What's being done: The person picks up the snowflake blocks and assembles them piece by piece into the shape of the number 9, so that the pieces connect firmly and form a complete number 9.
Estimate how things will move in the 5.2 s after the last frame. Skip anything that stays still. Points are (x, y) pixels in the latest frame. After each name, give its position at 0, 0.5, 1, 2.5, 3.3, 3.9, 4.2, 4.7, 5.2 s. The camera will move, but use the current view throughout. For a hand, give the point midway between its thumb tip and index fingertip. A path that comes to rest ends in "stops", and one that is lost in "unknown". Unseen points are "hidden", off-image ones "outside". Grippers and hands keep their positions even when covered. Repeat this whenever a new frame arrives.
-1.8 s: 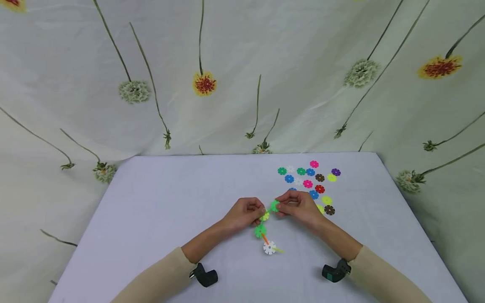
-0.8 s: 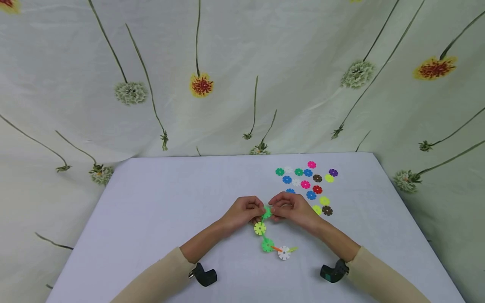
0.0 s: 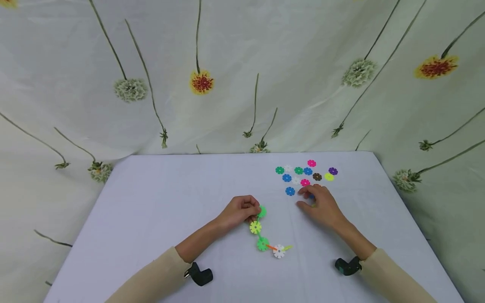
blue snowflake block: (290, 191) (290, 191) (279, 199) (268, 212) (269, 211) (265, 209) (261, 208) stops
right hand: (288, 199) (281, 191) (271, 197) (262, 212) (263, 212) (262, 204) (267, 187) (270, 169) (270, 169)

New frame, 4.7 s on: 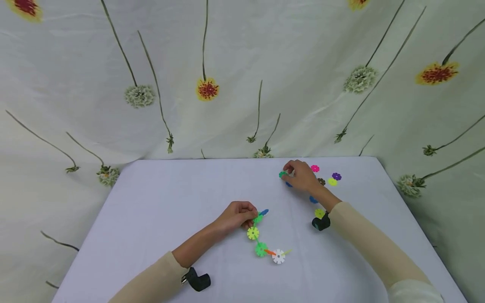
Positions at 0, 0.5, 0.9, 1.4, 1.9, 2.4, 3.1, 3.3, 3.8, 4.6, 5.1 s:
multicolored snowflake block chain: (253, 233) (252, 233) (252, 233) (253, 233) (253, 233) (254, 233) (255, 234) (255, 235) (262, 237) (265, 248) (261, 248)
light green snowflake block: (258, 219) (257, 219) (258, 219) (259, 219) (259, 219) (258, 219) (261, 221) (261, 223) (263, 220) (260, 231) (255, 230)
blue snowflake block: (264, 212) (262, 212) (263, 212) (264, 212) (264, 212) (264, 212) (267, 215) (268, 216) (267, 215) (264, 222) (259, 222)
teal green snowflake block: (283, 174) (284, 173) (282, 175) (283, 186) (278, 200) (273, 208) (274, 211) (274, 213) (272, 209) (269, 215) (263, 214)
right hand: (273, 173) (274, 173) (273, 174) (275, 184) (270, 196) (265, 204) (265, 206) (264, 208) (265, 205) (263, 208) (279, 183)

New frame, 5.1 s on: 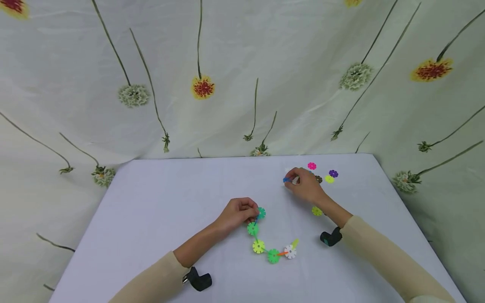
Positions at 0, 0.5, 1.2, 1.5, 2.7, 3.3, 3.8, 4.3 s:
blue snowflake block: (256, 221) (257, 222) (255, 221) (255, 223) (256, 223) (258, 227) (250, 227) (249, 228)
blue snowflake block: (287, 180) (287, 180) (285, 183) (281, 193) (268, 211) (266, 214) (259, 214) (259, 213)
right hand: (276, 181) (278, 179) (276, 182) (273, 192) (260, 213) (260, 213) (289, 199) (301, 194)

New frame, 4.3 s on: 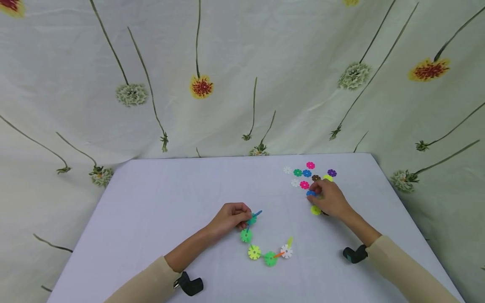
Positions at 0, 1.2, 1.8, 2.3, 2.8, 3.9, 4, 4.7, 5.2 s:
multicolored snowflake block chain: (255, 252) (256, 253) (257, 255) (258, 256) (255, 259) (274, 262) (276, 263) (267, 262) (264, 262)
light green snowflake block: (246, 236) (248, 236) (250, 238) (250, 241) (250, 241) (260, 249) (262, 251) (252, 251) (249, 251)
blue snowflake block: (248, 227) (249, 229) (251, 231) (251, 232) (253, 233) (260, 240) (261, 241) (251, 241) (248, 241)
teal green snowflake block: (252, 219) (254, 221) (255, 222) (256, 224) (258, 226) (258, 229) (259, 231) (248, 232) (246, 231)
blue snowflake block: (258, 213) (259, 214) (261, 216) (260, 219) (263, 221) (262, 222) (263, 222) (252, 224) (249, 223)
blue snowflake block: (311, 194) (274, 209) (268, 212) (268, 212) (269, 216) (268, 214) (268, 215) (257, 216) (254, 214)
left hand: (242, 217) (244, 217) (246, 219) (247, 220) (249, 222) (256, 212) (257, 213) (246, 214) (243, 213)
right hand: (300, 194) (265, 204) (260, 209) (259, 210) (261, 212) (263, 204) (264, 205) (283, 182) (285, 181)

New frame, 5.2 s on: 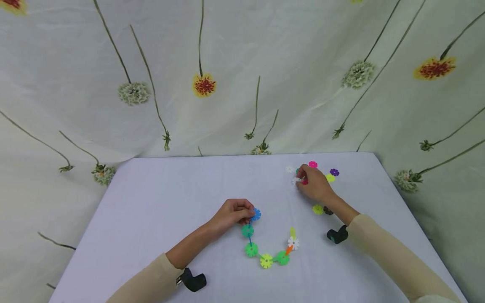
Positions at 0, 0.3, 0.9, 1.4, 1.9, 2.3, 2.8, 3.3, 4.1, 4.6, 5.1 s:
white snowflake block: (296, 180) (285, 187) (273, 206) (268, 211) (267, 211) (267, 210) (265, 209) stops
white snowflake block: (290, 169) (290, 169) (290, 169) (290, 169) (290, 169) (290, 169) (290, 169) (290, 169) (290, 170) (286, 179) (278, 198)
right hand: (288, 180) (279, 186) (265, 204) (260, 211) (260, 215) (259, 213) (266, 198) (280, 171) (281, 170) (277, 177) (269, 194)

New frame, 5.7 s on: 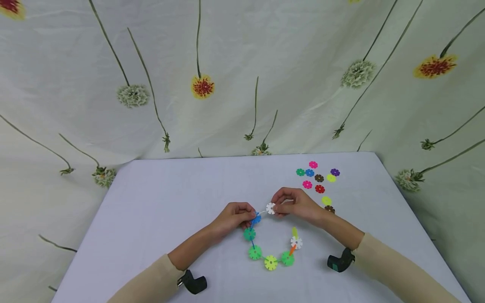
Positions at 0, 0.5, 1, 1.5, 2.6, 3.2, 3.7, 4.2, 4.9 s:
light green snowflake block: (255, 252) (255, 253) (257, 253) (260, 254) (268, 256) stops
blue snowflake block: (253, 244) (252, 244) (255, 245) (257, 245) (262, 251) stops
teal green snowflake block: (250, 235) (249, 235) (251, 235) (253, 236) (255, 245) stops
blue snowflake block: (252, 226) (251, 227) (253, 227) (255, 228) (253, 236) stops
blue snowflake block: (256, 219) (255, 220) (257, 220) (259, 220) (251, 227) stops
white snowflake block: (263, 213) (262, 213) (262, 214) (264, 215) (255, 219) stops
white snowflake block: (271, 208) (270, 209) (270, 210) (271, 212) (260, 212) stops
pink snowflake block: (307, 184) (307, 184) (307, 184) (307, 184) (307, 184) (307, 184) (306, 183) (299, 191) (279, 205)
right hand: (264, 204) (263, 205) (263, 207) (263, 209) (285, 195) (299, 184) (299, 183) (290, 190) (270, 206)

